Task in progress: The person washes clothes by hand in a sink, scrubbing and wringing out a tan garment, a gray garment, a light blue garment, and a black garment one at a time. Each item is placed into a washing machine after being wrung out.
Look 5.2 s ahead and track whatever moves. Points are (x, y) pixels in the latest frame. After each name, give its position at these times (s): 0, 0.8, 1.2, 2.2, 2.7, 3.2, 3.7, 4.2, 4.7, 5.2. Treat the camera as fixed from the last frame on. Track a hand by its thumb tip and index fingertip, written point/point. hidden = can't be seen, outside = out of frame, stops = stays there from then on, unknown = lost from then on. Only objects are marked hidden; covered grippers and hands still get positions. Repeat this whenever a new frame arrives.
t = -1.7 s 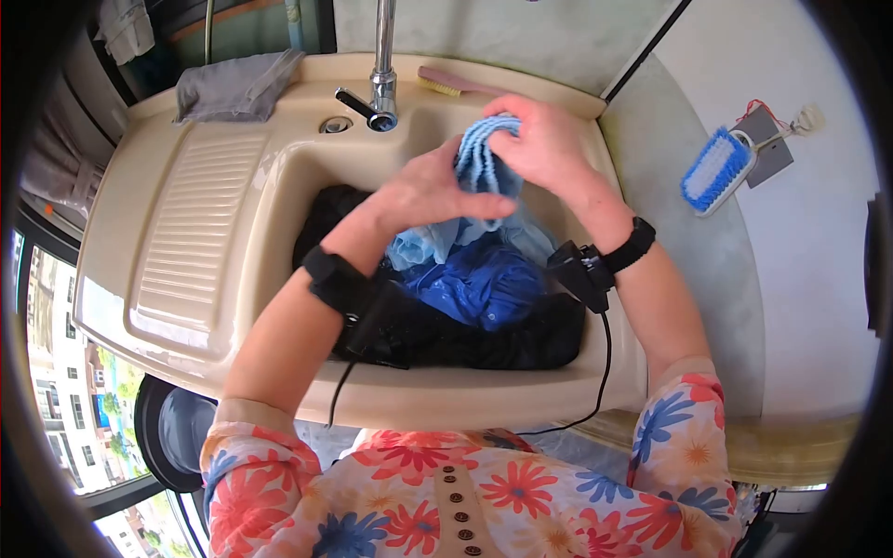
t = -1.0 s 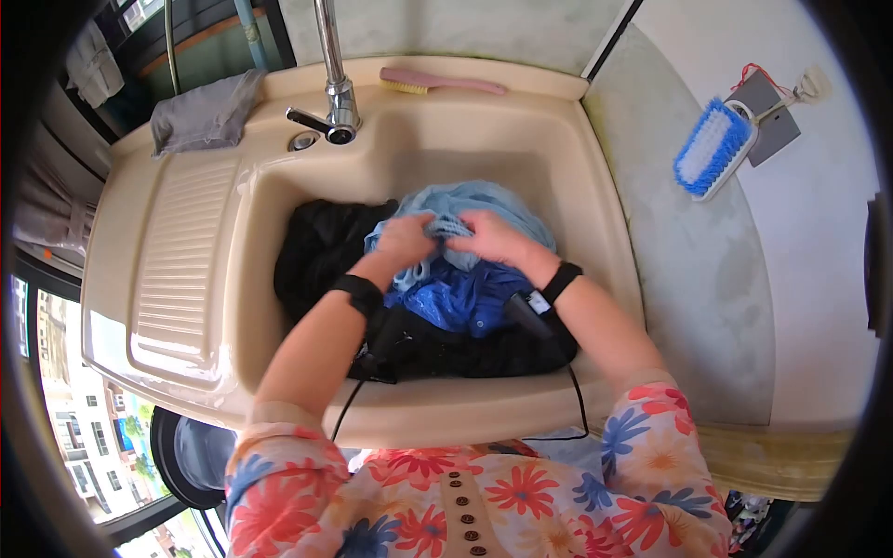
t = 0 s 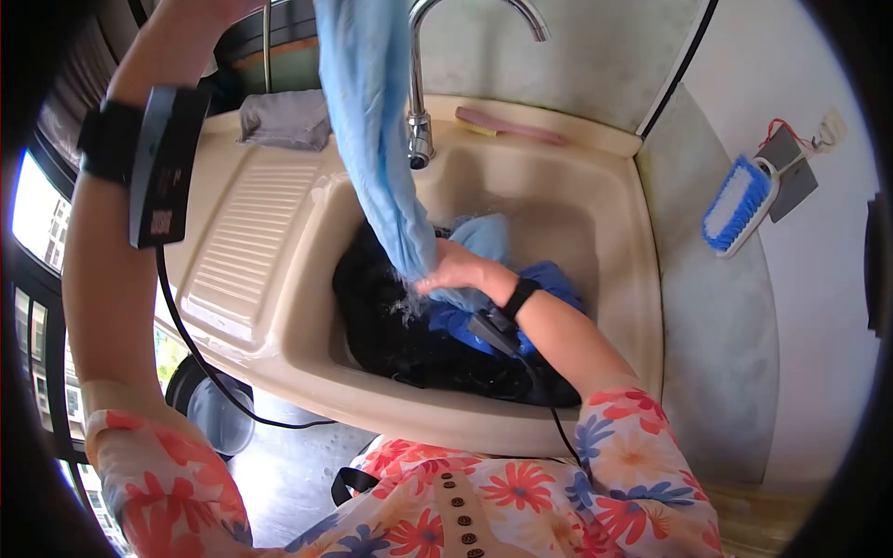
light blue garment: (384, 153) (491, 252) (499, 254) (520, 248) (526, 250) (505, 215) (429, 242) (457, 271) (459, 296) (456, 279)
left hand: outside (444, 338)/(464, 300) (445, 320)/(455, 299) (399, 314)/(408, 291) (394, 314)/(402, 292) (404, 300)/(405, 249) (494, 319)/(478, 231) (442, 303)/(471, 267) (485, 307)/(448, 274) (429, 257)/(461, 247)
right hand: (420, 289)/(413, 260) (531, 278)/(521, 255) (531, 278)/(525, 265) (524, 235)/(533, 205) (533, 286)/(523, 257) (567, 182)/(561, 104) (423, 179)/(431, 134) (501, 205)/(478, 207) (461, 246)/(475, 234) (500, 193)/(466, 186)

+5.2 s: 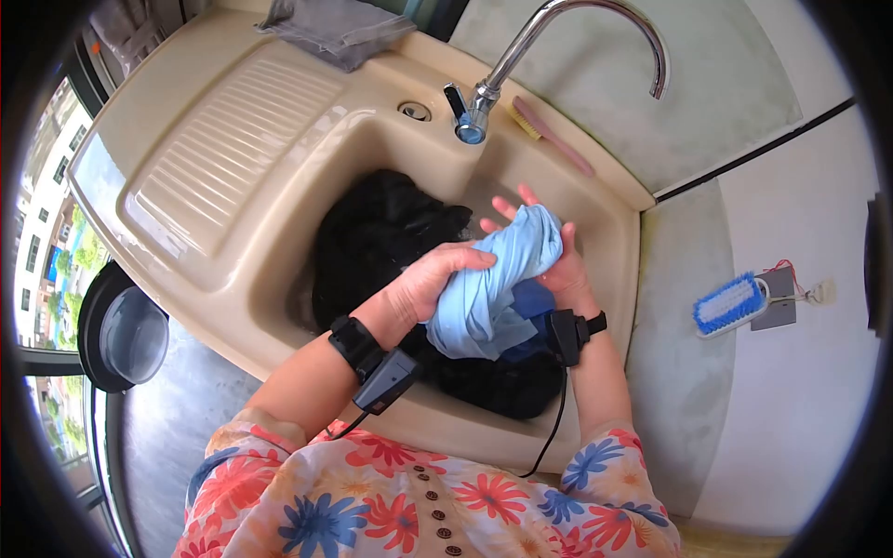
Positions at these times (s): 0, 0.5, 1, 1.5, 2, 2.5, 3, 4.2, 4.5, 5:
light blue garment: (491, 283) (465, 302) (480, 242) (545, 256) (505, 274) (505, 274) (539, 272) (419, 213) (91, 239) (163, 387)
left hand: (489, 257)/(508, 252) (506, 301)/(480, 285) (494, 232)/(495, 226) (496, 247)/(479, 306) (422, 192)/(486, 211) (492, 275)/(515, 271) (528, 293)/(535, 259) (358, 168)/(392, 160) (51, 300)/(54, 260) (151, 408)/(160, 392)
right hand: (568, 217)/(522, 188) (471, 234)/(478, 216) (442, 314)/(463, 246) (567, 230)/(570, 199) (522, 311)/(543, 263) (579, 258)/(522, 240) (600, 254)/(569, 242) (543, 195)/(499, 200) (269, 192)/(278, 189) (214, 230)/(205, 199)

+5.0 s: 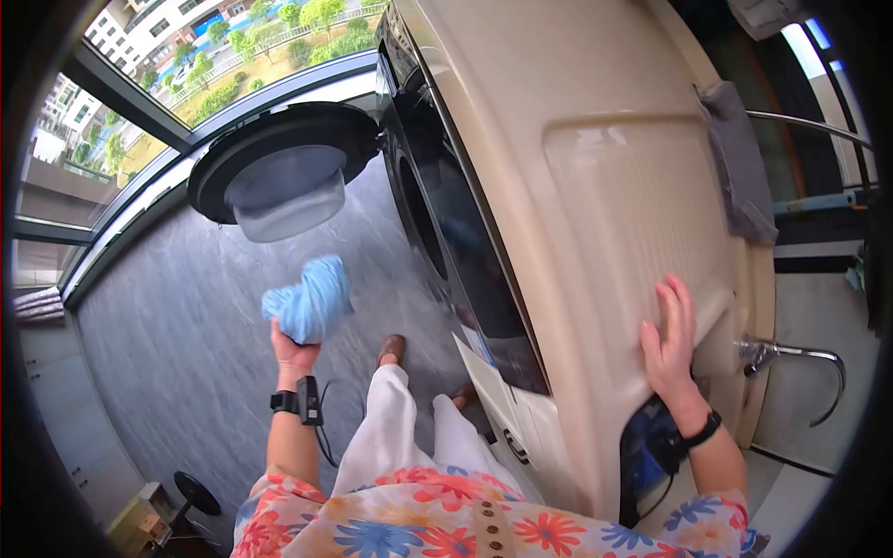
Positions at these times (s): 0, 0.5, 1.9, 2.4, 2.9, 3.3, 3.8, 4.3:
royal blue garment: (647, 453) hidden (653, 449) (673, 458) (709, 467) (672, 454) (649, 437) (747, 490)
left hand: (275, 312)/(297, 297) (436, 240)/(442, 233) (709, 460)/(707, 454) (672, 436)/(672, 423) (705, 447)/(702, 437) (685, 459)/(683, 443) (689, 470)/(697, 454) (680, 452)/(681, 437)
right hand: (648, 325)/(663, 288) (651, 330)/(662, 288) (654, 468)/(659, 452) (692, 446)/(693, 438) (739, 475)/(740, 464) (675, 445)/(687, 427) (656, 445)/(658, 433) unknown

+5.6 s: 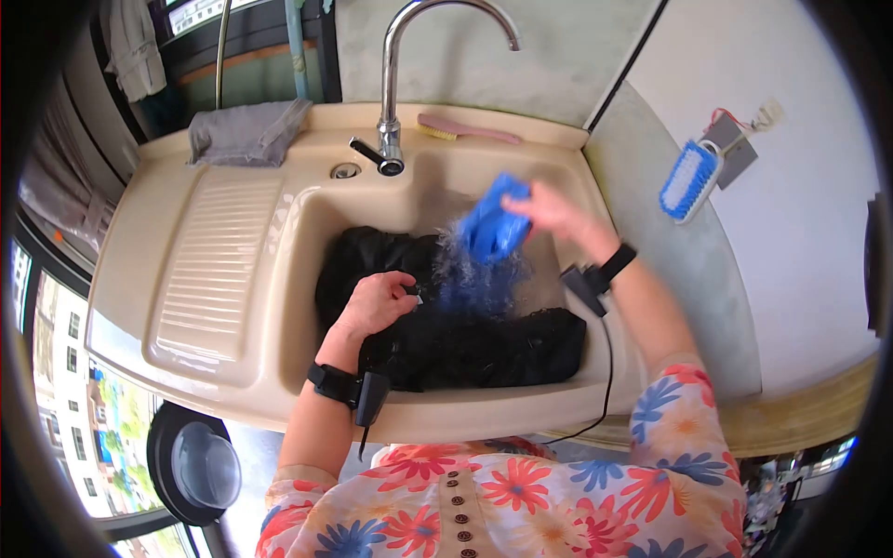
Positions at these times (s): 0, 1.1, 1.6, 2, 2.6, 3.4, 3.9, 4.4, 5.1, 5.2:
royal blue garment: (488, 237) (485, 276) (471, 278) (485, 242) (465, 270) (488, 279) (468, 269) (467, 284) (465, 250) (466, 248)
left hand: (412, 304)/(410, 286) (471, 267)/(464, 242) (462, 285)/(449, 256) (456, 232)/(474, 247) (431, 269)/(419, 259) (420, 250)/(449, 246) (427, 257)/(452, 240) (494, 297)/(495, 292) (417, 260)/(453, 239) (420, 256)/(455, 239)
right hand: (501, 202)/(499, 205) (511, 257)/(500, 191) (499, 294)/(484, 274) (506, 225)/(489, 189) (521, 286)/(516, 272) (524, 259)/(506, 226) (496, 237)/(471, 245) (455, 239)/(455, 251) (490, 231)/(453, 239) (488, 232)/(457, 228)

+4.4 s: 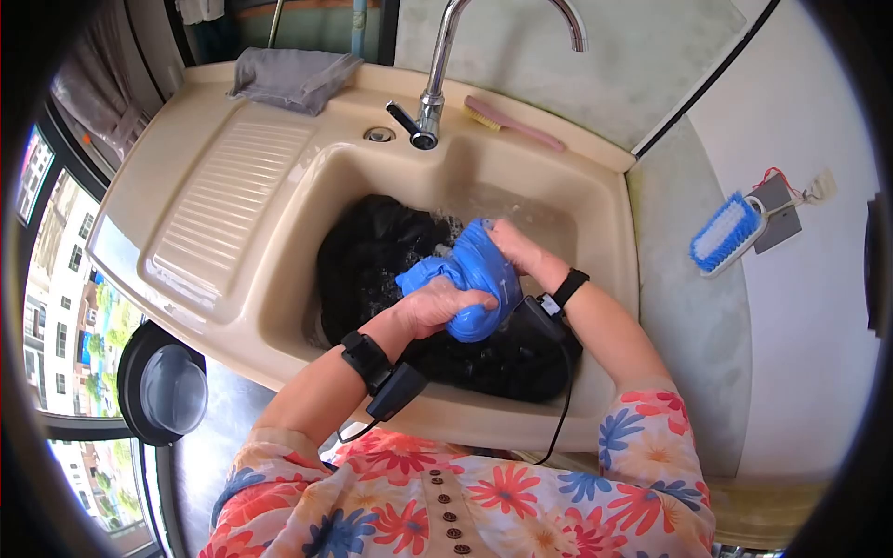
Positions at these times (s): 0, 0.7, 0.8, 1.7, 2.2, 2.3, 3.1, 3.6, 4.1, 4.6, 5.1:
royal blue garment: (472, 279) (476, 243) (477, 241) (434, 253) (233, 261) (162, 279) (239, 397) hidden hidden hidden hidden
black garment: (502, 363) (502, 363) (502, 363) (502, 363) (502, 363) (502, 363) (502, 363) (502, 363) (502, 363) (478, 347) (495, 316)
left hand: (493, 300)/(496, 295) (422, 240)/(466, 229) (425, 237)/(467, 228) (435, 271)/(428, 259) (209, 255)/(220, 250) (133, 290)/(143, 279) (231, 393)/(238, 385) (209, 371)/(218, 366) (108, 327)/(111, 312) (210, 239)/(220, 219) (437, 287)/(446, 266)
right hand: (472, 230)/(470, 242) (508, 230)/(468, 228) (505, 231)/(474, 218) (440, 202)/(433, 211) (367, 243)/(373, 232) (325, 250)/(332, 240) (231, 267)/(227, 251) (234, 269)/(227, 252) (406, 309)/(396, 283) (502, 340)/(485, 328) (524, 348)/(532, 294)

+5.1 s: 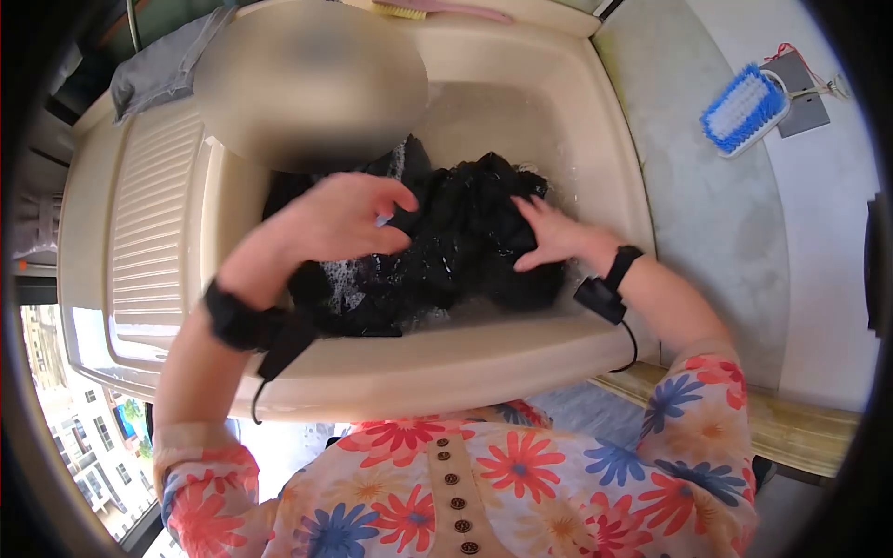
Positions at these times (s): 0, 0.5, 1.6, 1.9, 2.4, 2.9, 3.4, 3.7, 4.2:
black garment: (481, 234) (480, 238) (467, 218) (478, 201) (522, 69) (289, 92) (468, 209) (454, 220) (523, 147)
left hand: (400, 244)/(404, 208) (417, 236)/(436, 208) (396, 262)/(411, 213) (404, 180)/(427, 161) unknown
right hand: (525, 262)/(517, 197) (526, 202)/(510, 190) (513, 246)/(496, 205) (521, 219)/(509, 186) (513, 177)/(514, 94) (390, 254)/(377, 229) (509, 185)/(512, 156) (499, 223)/(491, 204) (597, 92)/(574, 56)

